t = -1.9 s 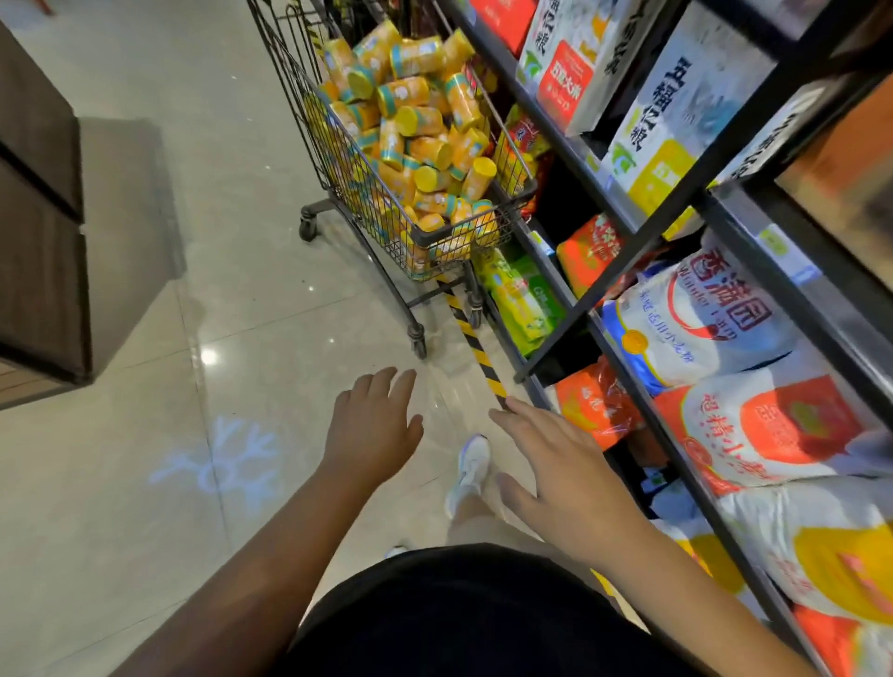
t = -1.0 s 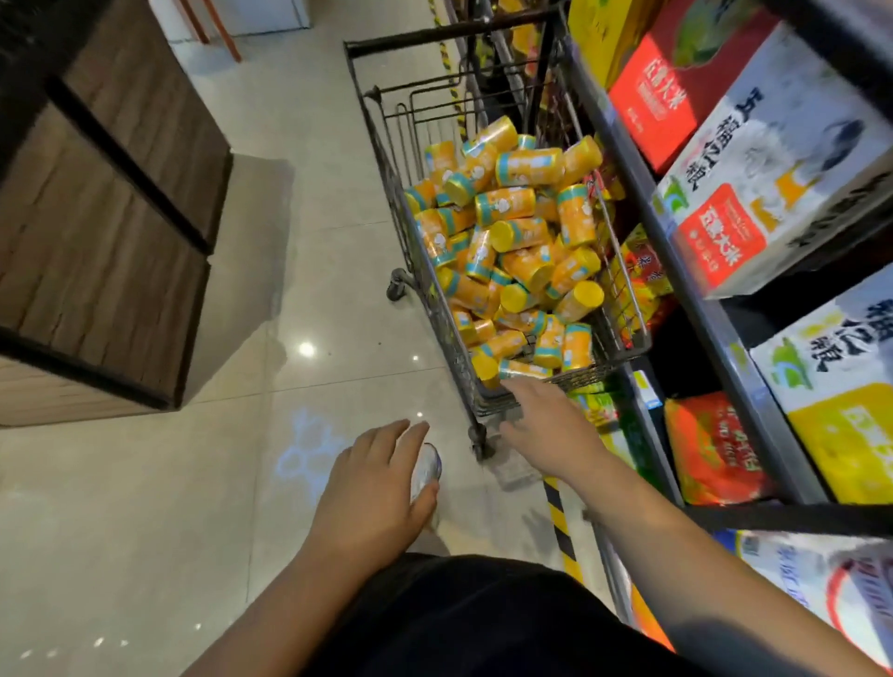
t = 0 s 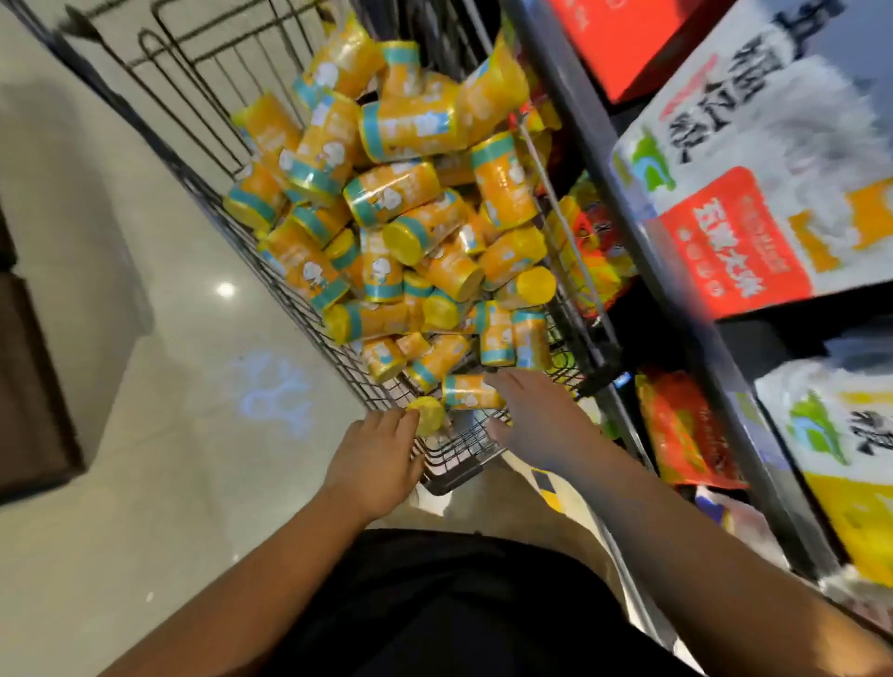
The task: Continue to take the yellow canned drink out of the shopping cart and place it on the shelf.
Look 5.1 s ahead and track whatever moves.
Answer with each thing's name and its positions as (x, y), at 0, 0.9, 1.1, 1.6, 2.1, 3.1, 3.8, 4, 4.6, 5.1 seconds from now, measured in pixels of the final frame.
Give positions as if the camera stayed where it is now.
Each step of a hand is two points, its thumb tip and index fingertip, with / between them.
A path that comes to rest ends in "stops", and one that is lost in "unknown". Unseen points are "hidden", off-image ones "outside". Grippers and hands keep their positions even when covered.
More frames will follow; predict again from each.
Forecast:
yellow can with teal band: (427, 416) (436, 406) (437, 403) (420, 349) (364, 341) outside hidden hidden hidden hidden
yellow can with teal band: (472, 392) (460, 391) (464, 390) (488, 341) (474, 368) outside hidden hidden hidden hidden
left hand: (415, 466)/(404, 430) (434, 423)/(419, 397) (439, 417)/(419, 389) (431, 357)/(397, 350) (376, 415)/(387, 341) outside unknown
right hand: (489, 417)/(486, 371) (479, 400)/(470, 373) (477, 407)/(472, 370) (484, 367)/(504, 324) (442, 396)/(477, 331) outside unknown

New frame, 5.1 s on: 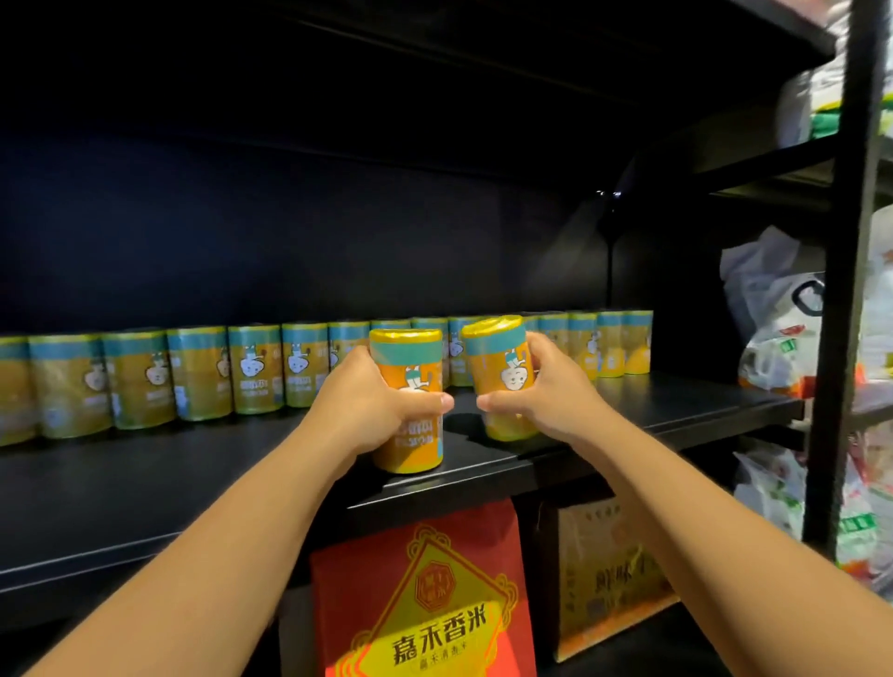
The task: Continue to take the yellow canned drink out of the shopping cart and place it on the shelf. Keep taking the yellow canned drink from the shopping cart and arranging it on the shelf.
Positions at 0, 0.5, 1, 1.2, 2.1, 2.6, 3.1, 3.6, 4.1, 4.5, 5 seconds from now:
yellow can with teal band: (407, 399) (407, 388) (422, 379) (420, 378) (428, 378) (454, 360) (444, 358) (455, 361) (455, 361) hidden hidden
yellow can with teal band: (501, 377) (519, 369) (501, 361) (495, 357) (485, 355) (485, 355) (485, 355) (485, 355) (485, 355) hidden hidden
left hand: (460, 401)/(416, 373) (442, 429)/(380, 376) (456, 414)/(395, 387) (449, 416)/(392, 385) (454, 422)/(410, 384) (474, 399)/(452, 378) (456, 393)/(427, 387) (527, 425)/(485, 432) (563, 602)/(536, 537) outside outside
right hand: (476, 402)/(499, 351) (521, 403)/(541, 368) (507, 412)/(490, 380) (489, 402)/(479, 373) (534, 408)/(519, 396) (548, 411)/(530, 397) (546, 413)/(527, 397) (566, 414)/(549, 398) (654, 583)/(630, 549) outside outside

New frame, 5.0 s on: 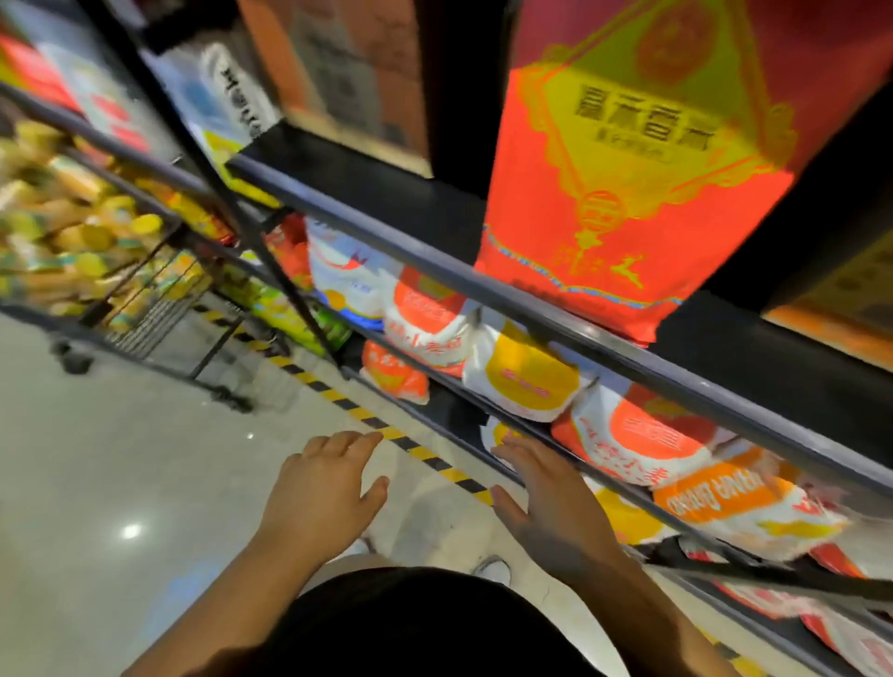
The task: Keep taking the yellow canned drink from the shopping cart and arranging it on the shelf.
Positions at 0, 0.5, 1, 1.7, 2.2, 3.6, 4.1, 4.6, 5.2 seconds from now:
yellow can with teal band: hidden hidden (126, 305) (126, 305) (126, 305) (126, 305) (126, 305) (128, 309) (109, 288)
yellow can with teal band: hidden hidden (189, 267) (189, 267) (189, 267) (189, 267) (190, 266) (190, 267) (169, 264)
left hand: (382, 487)/(372, 450) (63, 539)/(44, 501) outside outside outside (70, 272)/(62, 276) (125, 306)/(105, 324) (135, 312)/(111, 325) (118, 287)/(99, 300)
right hand: (490, 483)/(487, 440) (159, 511)/(147, 463) (9, 498)/(7, 454) (7, 309)/(4, 280) outside (160, 275)/(174, 259) (167, 281)/(203, 268) (165, 282)/(208, 273) (149, 271)/(179, 272)

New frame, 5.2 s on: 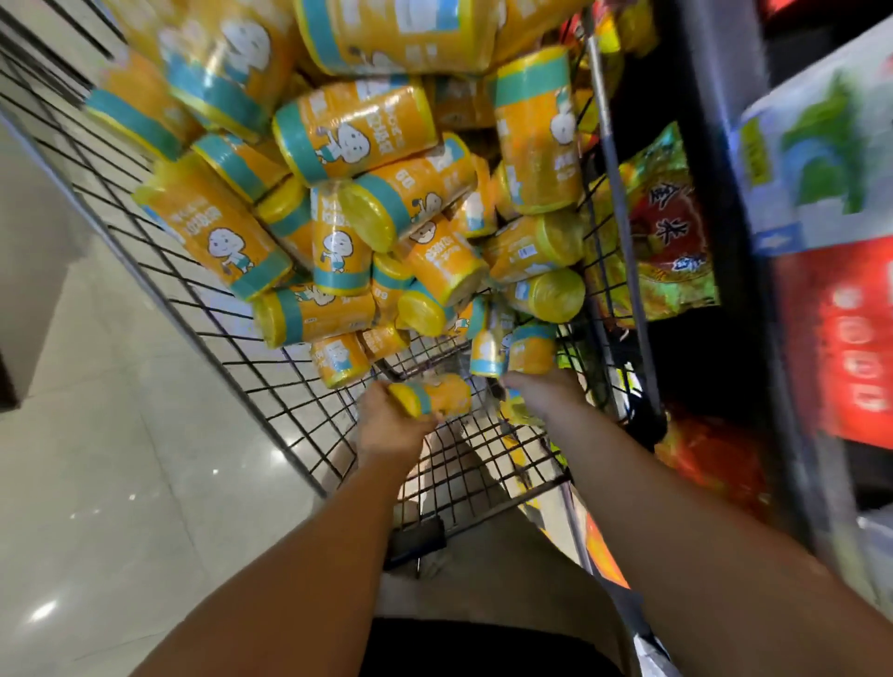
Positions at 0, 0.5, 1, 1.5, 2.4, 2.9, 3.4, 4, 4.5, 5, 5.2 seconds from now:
yellow can with teal band: (430, 396) (379, 395) (130, 562) hidden hidden hidden hidden hidden hidden hidden hidden
yellow can with teal band: (529, 368) (520, 405) outside hidden hidden hidden hidden hidden hidden hidden hidden
left hand: (448, 413)/(401, 391) (385, 413)/(344, 318) outside/(233, 431) unknown
right hand: (498, 378)/(530, 381) (477, 428)/(527, 405) outside unknown

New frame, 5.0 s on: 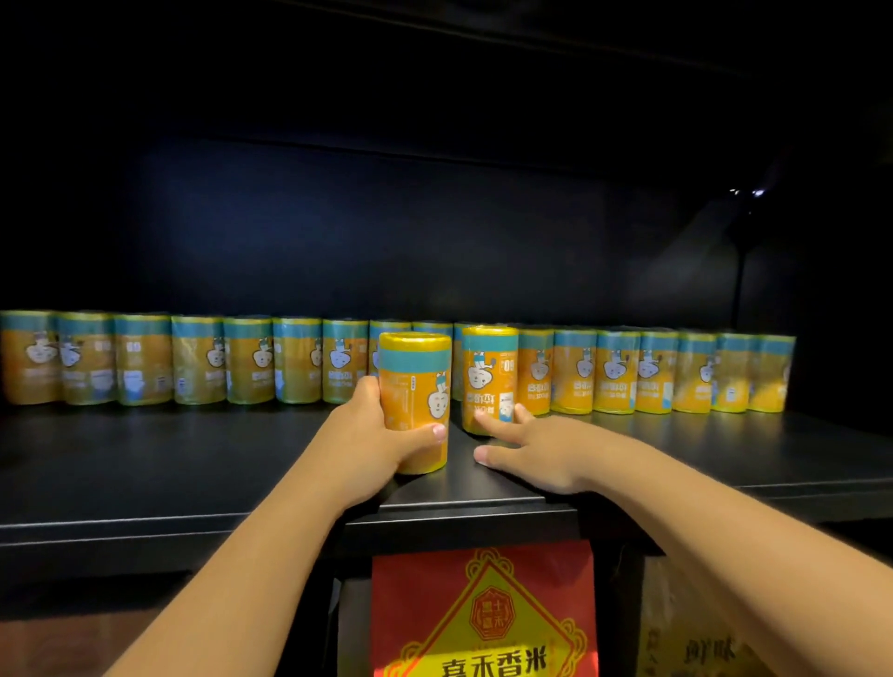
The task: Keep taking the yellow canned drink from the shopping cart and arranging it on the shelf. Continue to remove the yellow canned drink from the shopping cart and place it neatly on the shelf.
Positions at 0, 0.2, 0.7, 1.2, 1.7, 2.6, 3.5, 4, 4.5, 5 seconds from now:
yellow can with teal band: (414, 402) (413, 401) (400, 398) (415, 388) (439, 368) (446, 377) hidden hidden hidden hidden
left hand: (444, 424)/(405, 387) (442, 422)/(403, 387) (434, 419)/(385, 387) (432, 428)/(401, 392) (440, 400)/(413, 392) (446, 462)/(404, 464) outside outside unknown
right hand: (471, 449)/(471, 407) (454, 429)/(464, 396) (459, 422)/(478, 397) (528, 458)/(519, 431) (529, 469)/(519, 435) (540, 430)/(551, 454) outside outside unknown

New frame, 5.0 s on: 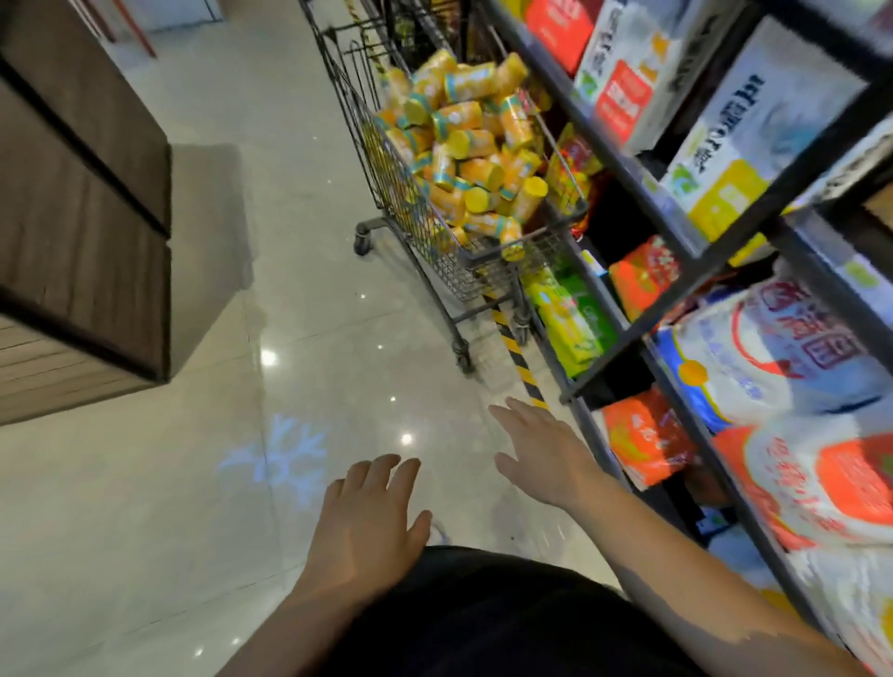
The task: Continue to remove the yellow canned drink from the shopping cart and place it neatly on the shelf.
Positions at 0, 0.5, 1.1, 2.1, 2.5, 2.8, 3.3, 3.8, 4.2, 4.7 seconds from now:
yellow can with teal band: (472, 82) (472, 82) (472, 82) (472, 82) (472, 82) (465, 81) (468, 104) (460, 135) (461, 120) (474, 120)
yellow can with teal band: (423, 98) (423, 98) (423, 98) (423, 98) (423, 98) (423, 98) (430, 97) (418, 123) (438, 91) (459, 111)
left hand: (420, 523)/(407, 487) (470, 301)/(453, 267) (447, 213)/(426, 194) (448, 125)/(445, 114) (419, 116)/(416, 117) (394, 100)/(397, 101) (407, 95)/(426, 83) (412, 99)/(439, 105) (443, 67)/(450, 86) (457, 87)/(480, 103)
right hand: (496, 449)/(493, 399) (542, 357)/(538, 317) (487, 205)/(479, 185) (488, 88)/(503, 74) (471, 94)/(481, 82) (453, 95)/(466, 65) (453, 109)/(480, 101) (441, 127)/(467, 137) (450, 108)/(470, 115) (467, 88)/(491, 118)

